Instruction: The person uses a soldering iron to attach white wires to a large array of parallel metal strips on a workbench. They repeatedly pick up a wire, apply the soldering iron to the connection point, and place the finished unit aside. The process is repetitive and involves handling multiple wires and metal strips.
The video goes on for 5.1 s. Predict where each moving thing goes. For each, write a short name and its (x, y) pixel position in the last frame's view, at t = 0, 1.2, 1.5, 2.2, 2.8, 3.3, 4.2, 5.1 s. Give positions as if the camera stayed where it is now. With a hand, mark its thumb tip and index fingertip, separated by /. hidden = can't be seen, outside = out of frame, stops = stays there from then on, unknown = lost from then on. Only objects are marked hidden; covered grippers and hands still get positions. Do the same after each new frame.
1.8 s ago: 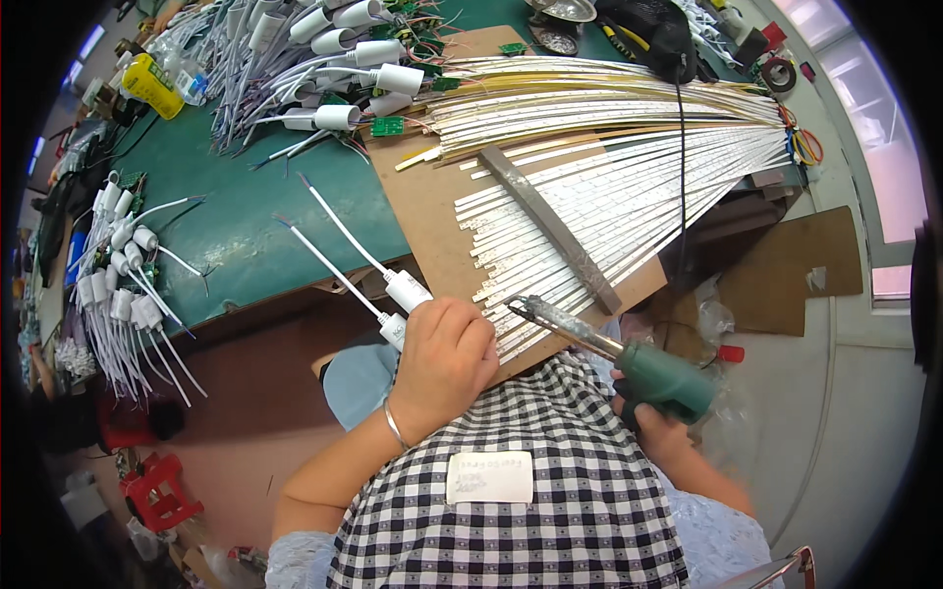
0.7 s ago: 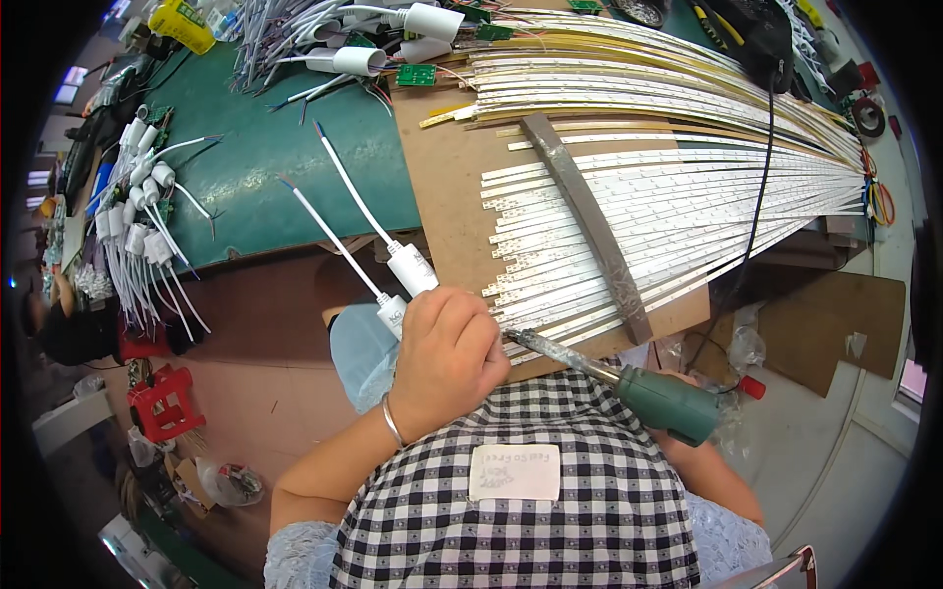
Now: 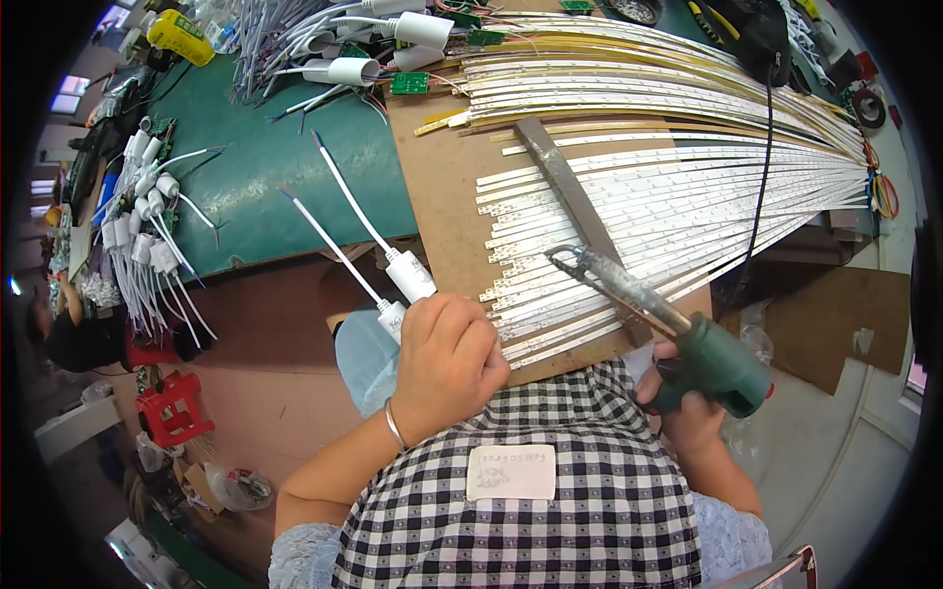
green soldering gun: (707, 358) (705, 353) (697, 358) (720, 338) (726, 340) (691, 372) (661, 391) (658, 402)
white socket with cable and circuit board: (393, 321) (385, 303) (420, 362) (416, 363) (416, 363) hidden hidden hidden
white socket with cable and circuit board: (411, 275) (412, 283) (418, 340) (412, 340) (412, 340) hidden hidden hidden
white socket with cable and circuit board: (351, 71) (351, 71) (351, 71) (351, 71) (356, 96) (396, 273) (387, 283) (393, 284)
left hand: (486, 346)/(485, 342) (433, 307)/(428, 279) (423, 338)/(407, 328) (430, 287)/(422, 263) (408, 120)/(409, 112) (469, 346)/(483, 336) (456, 342)/(457, 340) (469, 345)/(473, 341)
right hand: (689, 397)/(660, 341) (688, 394)/(659, 339) (672, 400)/(655, 343) (697, 380)/(676, 326) (697, 384)/(673, 333) (672, 414)/(647, 360) (633, 422)/(634, 395) (629, 424)/(632, 397)

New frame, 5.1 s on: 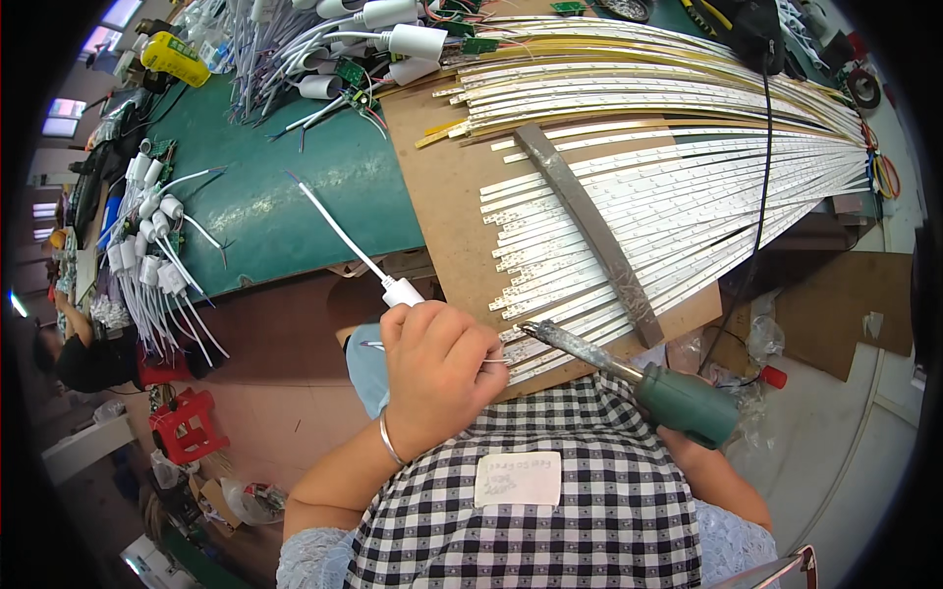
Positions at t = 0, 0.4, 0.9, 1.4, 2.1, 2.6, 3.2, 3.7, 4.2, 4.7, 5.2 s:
green soldering gun: (672, 399) (660, 402) (652, 403) (657, 406) (692, 375) (626, 299) (623, 299) (652, 307) (664, 412) (650, 407) (678, 409)
right hand: (644, 423)/(646, 395) (640, 423)/(638, 400) (636, 422)/(630, 398) (644, 431)/(640, 388) (653, 420)/(646, 357) (602, 359)/(599, 253) (597, 363)/(586, 265) (621, 371)/(597, 294) (641, 414)/(640, 382) (637, 410)/(625, 379) (648, 423)/(643, 385)

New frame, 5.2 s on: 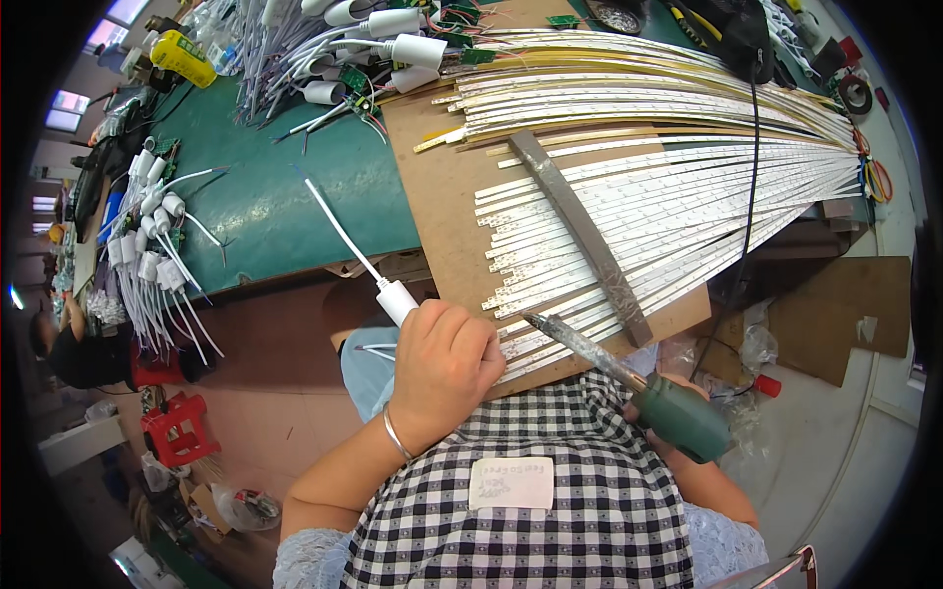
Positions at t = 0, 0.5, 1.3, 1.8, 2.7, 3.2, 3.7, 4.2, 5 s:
green soldering gun: (670, 411) (673, 403) (701, 377) (708, 372) (692, 373) (688, 377) (681, 386) (672, 398) (651, 402)
white socket with cable and circuit board: (396, 302) (395, 304) (374, 321) stops
white socket with cable and circuit board: (324, 91) (324, 91) (324, 91) (315, 96) (385, 295) (410, 310) (409, 306) stops
left hand: (484, 342)/(483, 340) (483, 345)/(484, 340) (400, 263)/(401, 243) (362, 126)/(373, 116) (469, 332)/(467, 326) (489, 340)/(483, 331) (488, 336)/(486, 341) stops
right hand: (640, 424)/(635, 388) (641, 418)/(633, 393) (676, 410)/(651, 364) (683, 405)/(664, 355) (668, 410)/(649, 361) (664, 412)/(646, 363) (655, 422)/(642, 371) (640, 423)/(638, 392) (630, 421)/(624, 399)

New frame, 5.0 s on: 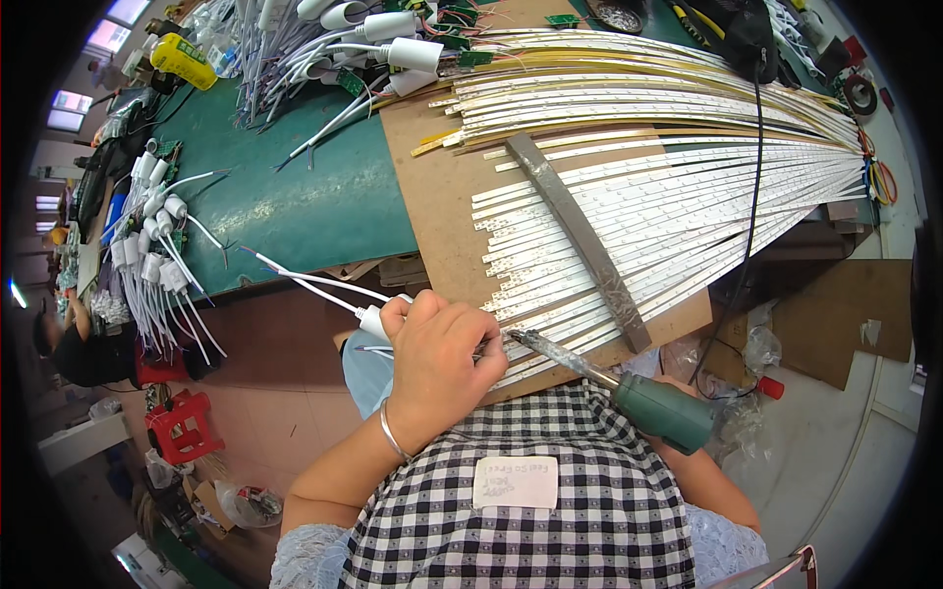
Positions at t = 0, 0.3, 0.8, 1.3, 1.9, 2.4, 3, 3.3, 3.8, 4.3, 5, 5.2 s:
green soldering gun: (651, 405) (671, 400) (608, 307) (606, 311) (653, 311) (658, 414) (680, 409) (672, 400) (678, 393) (684, 387) (667, 402) (665, 404)
right hand: (630, 424)/(624, 402) (641, 418)/(636, 392) (575, 370)/(585, 250) (567, 376)/(581, 254) (621, 374)/(593, 286) (634, 419)/(631, 391) (638, 423)/(635, 393) (648, 421)/(637, 383) (648, 416)/(638, 387) (656, 418)/(639, 368) (638, 425)/(637, 397) (638, 424)/(637, 401)

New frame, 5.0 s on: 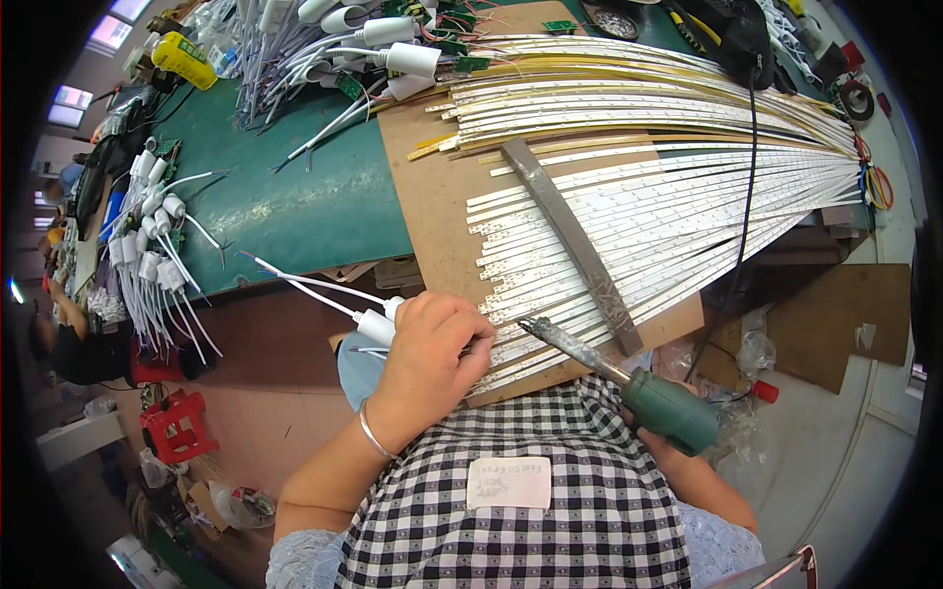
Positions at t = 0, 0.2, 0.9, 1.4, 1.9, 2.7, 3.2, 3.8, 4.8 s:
green soldering gun: (660, 405) (658, 408) (641, 413) (655, 411) (678, 394) (689, 388) (701, 370) (718, 349) (720, 346)
white socket with cable and circuit board: (376, 327) (376, 327) (376, 327) (376, 327) (376, 327) (371, 333) (379, 336) hidden (416, 361)
white socket with cable and circuit board: (398, 309) (397, 309) (396, 309) (397, 307) (396, 307) (399, 313) (396, 320) hidden (417, 334)
white socket with cable and circuit board: (413, 60) (413, 60) (413, 60) (413, 60) (413, 60) (413, 60) (413, 60) (413, 60) (337, 221)
left hand: (482, 343)/(483, 339) (484, 340)/(483, 338) (481, 341)/(486, 338) (481, 341)/(484, 340) (481, 343)/(483, 339) (434, 369)/(457, 352) (461, 386)/(476, 356) (492, 327)/(487, 317) (342, 233)/(367, 198)
right hand: (630, 428)/(630, 400) (631, 427)/(629, 404) (614, 430)/(615, 400) (627, 427)/(626, 388) (649, 413)/(637, 387) (659, 420)/(642, 367) (674, 404)/(655, 356) (690, 384)/(675, 342) (693, 382)/(677, 335)

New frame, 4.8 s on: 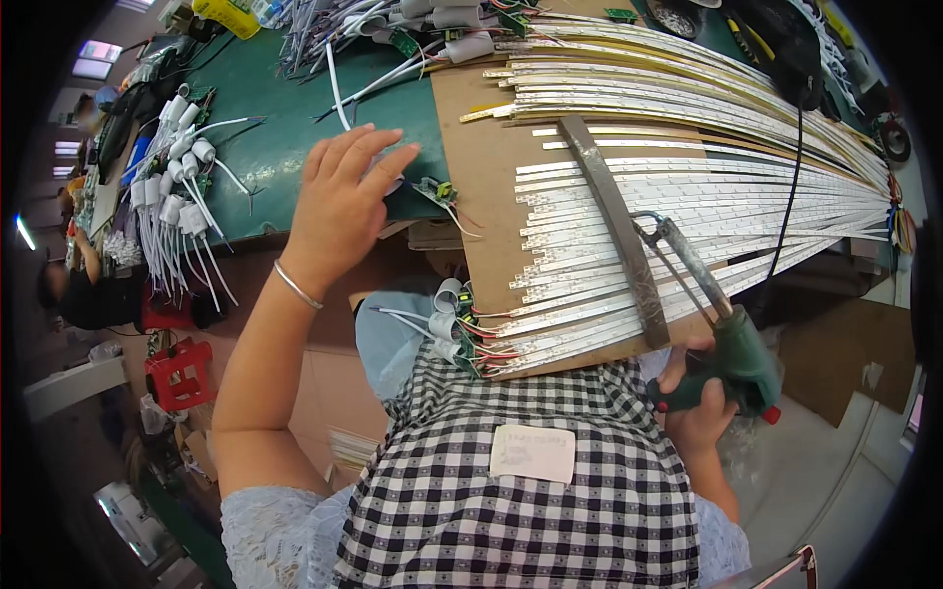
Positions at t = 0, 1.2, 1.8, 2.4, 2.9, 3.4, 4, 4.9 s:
green soldering gun: (741, 350) (678, 410) (682, 401) (678, 398) (658, 401) (659, 405) (668, 403) (649, 293)
white socket with cable and circuit board: (380, 175) (409, 254) stops
left hand: (382, 188)/(413, 155) (488, 319)/(508, 304) (506, 316)/(505, 308) stops
right hand: (712, 382)/(700, 333) (646, 421)/(649, 395) (647, 421)/(648, 398) (647, 419)/(650, 395) (632, 410)/(636, 383) (648, 427)/(640, 383) (635, 408)/(637, 384) (616, 342)/(611, 252)

